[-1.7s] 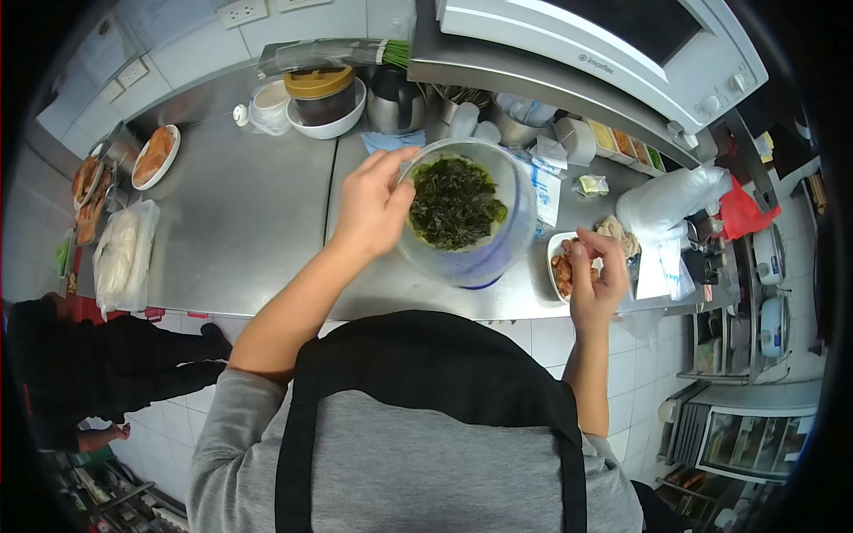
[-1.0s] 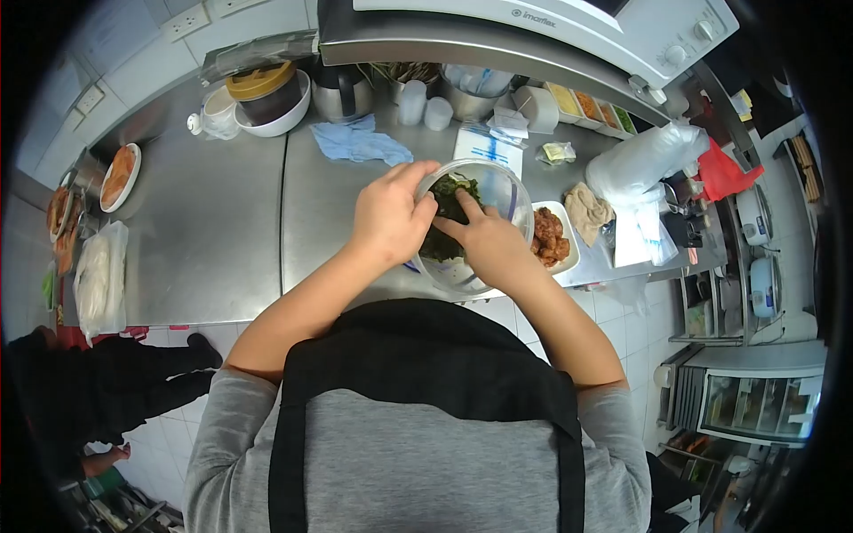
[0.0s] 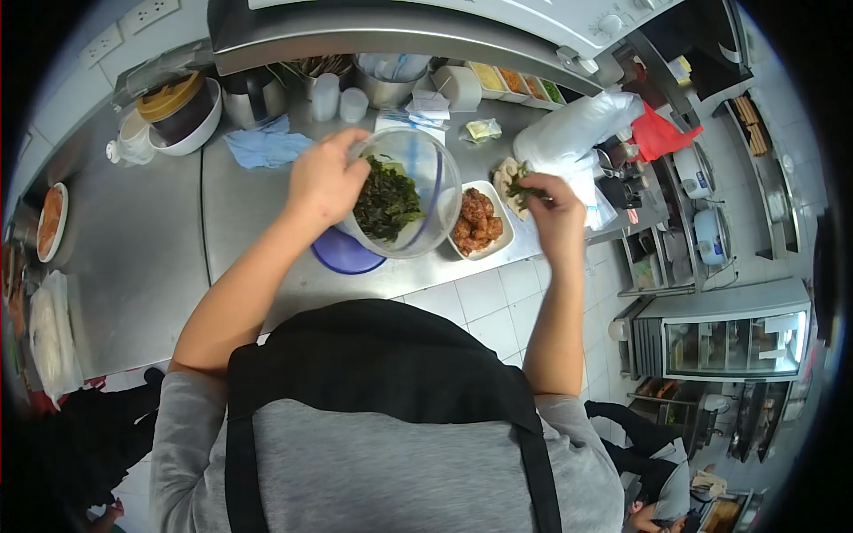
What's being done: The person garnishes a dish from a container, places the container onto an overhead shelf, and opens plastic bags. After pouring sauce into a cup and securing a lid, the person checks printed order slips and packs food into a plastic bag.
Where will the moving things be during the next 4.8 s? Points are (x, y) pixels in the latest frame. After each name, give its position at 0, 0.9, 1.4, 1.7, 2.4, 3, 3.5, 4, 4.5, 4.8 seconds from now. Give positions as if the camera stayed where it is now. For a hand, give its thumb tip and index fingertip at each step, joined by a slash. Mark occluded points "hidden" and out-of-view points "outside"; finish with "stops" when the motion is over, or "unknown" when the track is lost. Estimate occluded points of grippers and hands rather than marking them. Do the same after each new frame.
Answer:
clear plastic container of green leaves: (399, 193) (382, 186) (375, 185) (367, 184) (205, 212) (220, 237) (220, 237) (220, 237) (223, 230) (143, 209)
round blue lid: (350, 247) (350, 247) (350, 247) (350, 247) (384, 259) (207, 196) (205, 188) (161, 230) (205, 206) (132, 189)
pinch of green garnish leaves: (521, 187) (487, 219) (489, 209) stops
left hand: (361, 162)/(363, 138) (340, 160)/(342, 136) (332, 160)/(336, 137) (325, 158)/(330, 138) (153, 206)/(155, 197) (143, 217)/(115, 170) (202, 244)/(178, 155) (154, 233)/(111, 149) (207, 290)/(175, 238) (135, 337)/(84, 281)
right hand: (532, 201)/(526, 182) (477, 227)/(491, 206) (503, 219)/(508, 207) (510, 219)/(509, 211) (421, 288)/(418, 283) (214, 149)/(224, 143) (214, 140)/(220, 126) (145, 202)/(149, 129) (224, 290)/(215, 215) (167, 282)/(165, 204)

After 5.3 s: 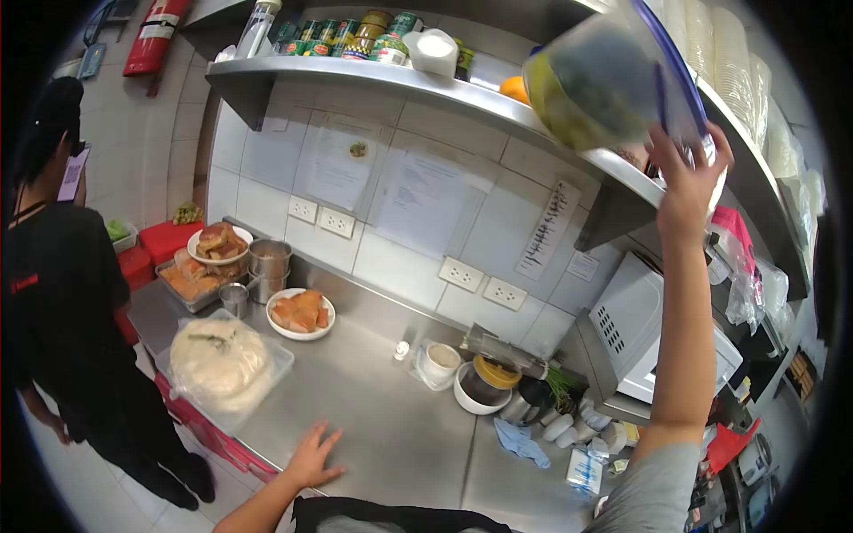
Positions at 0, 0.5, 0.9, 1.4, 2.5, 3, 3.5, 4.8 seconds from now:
clear plastic container of green leaves: (610, 87) (480, 28) hidden hidden hidden hidden hidden hidden
round blue lid: (674, 73) (485, 3) hidden hidden hidden hidden hidden hidden
pinch of green garnish leaves: (620, 509) (620, 509) (620, 509) (620, 509) (620, 509) (628, 523) outside (702, 468)
white square dish of fried chicken: hidden hidden hidden hidden (614, 516) (621, 527) outside (700, 470)
left hand: (345, 470)/(342, 432) (322, 453)/(325, 429) (321, 453)/(326, 435) (321, 456)/(321, 426) (608, 527)/(592, 518) (617, 532)/(616, 521) outside (715, 507)/(710, 505)
right hand: (657, 133)/(698, 125) (471, 29)/(506, 9) (462, 57)/(466, 41) (465, 58)/(464, 40) outside outside outside (706, 476)/(703, 475)

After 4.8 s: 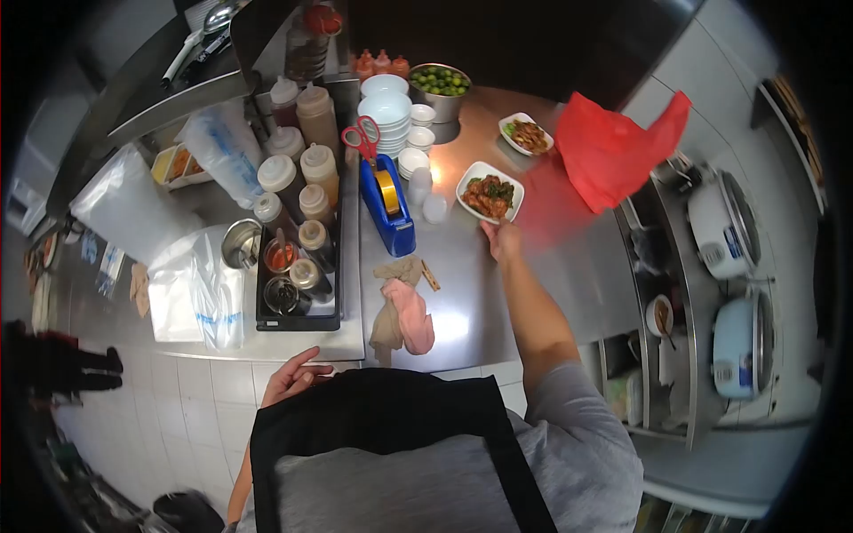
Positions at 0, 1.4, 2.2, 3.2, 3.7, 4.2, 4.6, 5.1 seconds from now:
white square dish of fried chicken: (490, 195) (471, 154) stops
white printed order slip: hidden hidden hidden hidden hidden (107, 308) (105, 215) (130, 215)
left hand: (310, 373)/(317, 350) (316, 388)/(304, 364) (207, 434)/(200, 414) (187, 430)/(181, 412) (164, 380)/(159, 356) (104, 327)/(93, 308) (96, 214)/(93, 210) (123, 220)/(116, 212)
right hand: (502, 216)/(499, 210) (446, 125)/(471, 81) (184, 37)/outside (179, 46)/outside unknown

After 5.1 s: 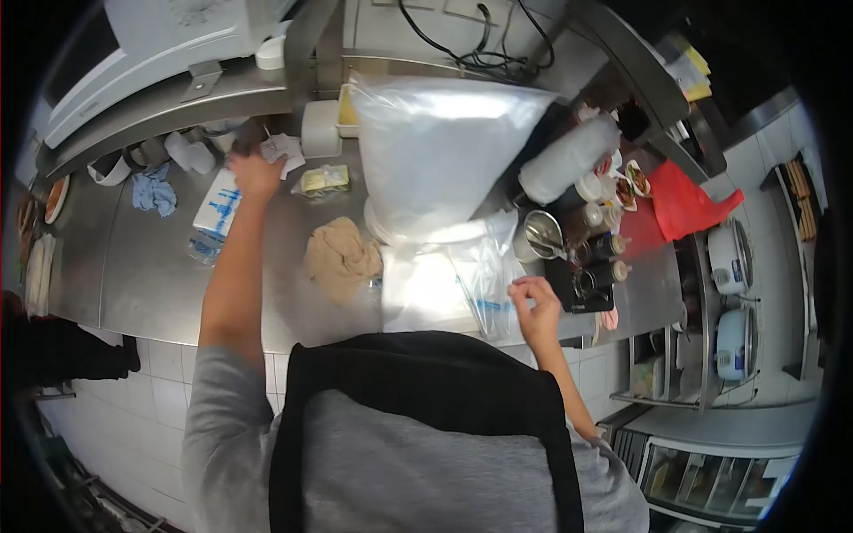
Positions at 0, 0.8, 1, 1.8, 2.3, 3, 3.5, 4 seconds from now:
beige cloth: (343, 260) (343, 248) (329, 241) (312, 296) stops
clear plastic bag with blue print: hidden (488, 279) (488, 279) (488, 279) (524, 328) (478, 275) (446, 262) (475, 272)
left hand: (280, 156)/(261, 141) (338, 267)/(346, 253) (329, 255)/(329, 239) (345, 318)/(343, 270) (550, 328)/(614, 291) (425, 224)/(418, 197) (386, 203)/(381, 194) (401, 208)/(401, 199)
right hand: (514, 291)/(516, 291) (538, 322)/(542, 303) (548, 327)/(544, 313) (530, 307)/(547, 286) (562, 336)/(562, 328) (579, 196)/(571, 183) (545, 194)/(544, 192) (570, 205)/(558, 207)

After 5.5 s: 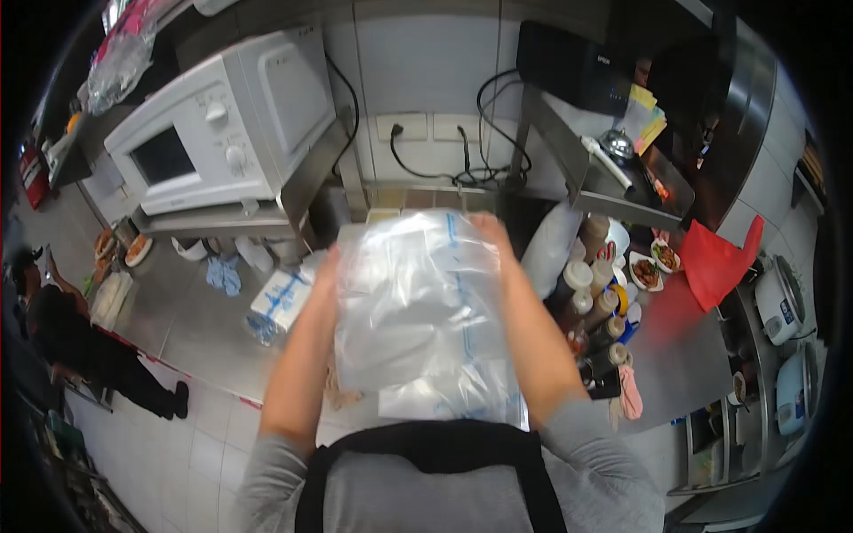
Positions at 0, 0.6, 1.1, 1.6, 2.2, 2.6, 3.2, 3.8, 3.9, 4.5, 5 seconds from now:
clear plastic bag with blue print: (418, 296) (412, 265) (414, 270) (413, 252) (413, 252) (413, 252) (413, 252) (413, 252) (413, 252) hidden hidden
clear plastic bag with blue print: hidden hidden hidden (394, 435) (374, 429) (400, 379) (415, 373) (464, 390) (475, 396) (421, 321) (423, 264)
left hand: (346, 240)/(355, 240) (390, 278)/(399, 279) (395, 330)/(395, 329) (434, 367)/(429, 362) (378, 355)/(356, 289) (338, 302)/(332, 295) (347, 307)/(342, 300) (413, 341)/(409, 337) (430, 363)/(427, 359) (335, 258)/(339, 263) (380, 313)/(383, 311)
right hand: (469, 215)/(466, 223) (454, 284)/(452, 281) (453, 324)/(455, 313) (417, 345)/(400, 327) (413, 360)/(421, 340) (473, 294)/(473, 282) (468, 280)/(471, 272) (429, 325)/(441, 330) (431, 333)/(446, 336) (505, 209)/(501, 216) (453, 288)/(448, 290)

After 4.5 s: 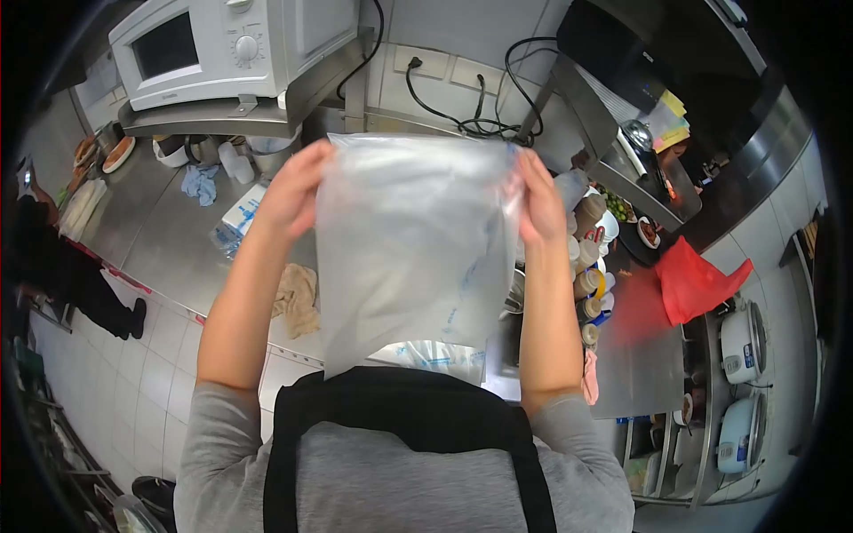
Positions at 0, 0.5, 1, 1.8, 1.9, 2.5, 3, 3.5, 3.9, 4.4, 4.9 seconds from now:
clear plastic bag with blue print: (416, 247) (414, 197) (413, 203) (419, 193) stops
clear plastic bag with blue print: hidden (410, 324) (410, 324) (429, 323) (433, 327) (451, 282) (397, 306) (387, 331) (375, 317) (382, 331) (409, 309)
left hand: (335, 161)/(338, 169) (356, 242)/(359, 242) (358, 243)/(355, 240) (381, 312)/(385, 305) (384, 326)/(393, 321) (370, 319)/(361, 281) (337, 293)/(336, 273) (370, 285)/(376, 285) (325, 277)/(335, 273) (302, 328)/(290, 312) (349, 241)/(346, 235)
right hand: (524, 155)/(518, 161) (437, 231)/(432, 232) (434, 226)/(429, 223) (457, 349)/(463, 339) (465, 347)/(482, 327) (499, 280)/(505, 273) (481, 343)/(490, 311) (423, 292)/(416, 262) (475, 317)/(473, 294) (514, 324)/(519, 318) (489, 255)/(496, 256)

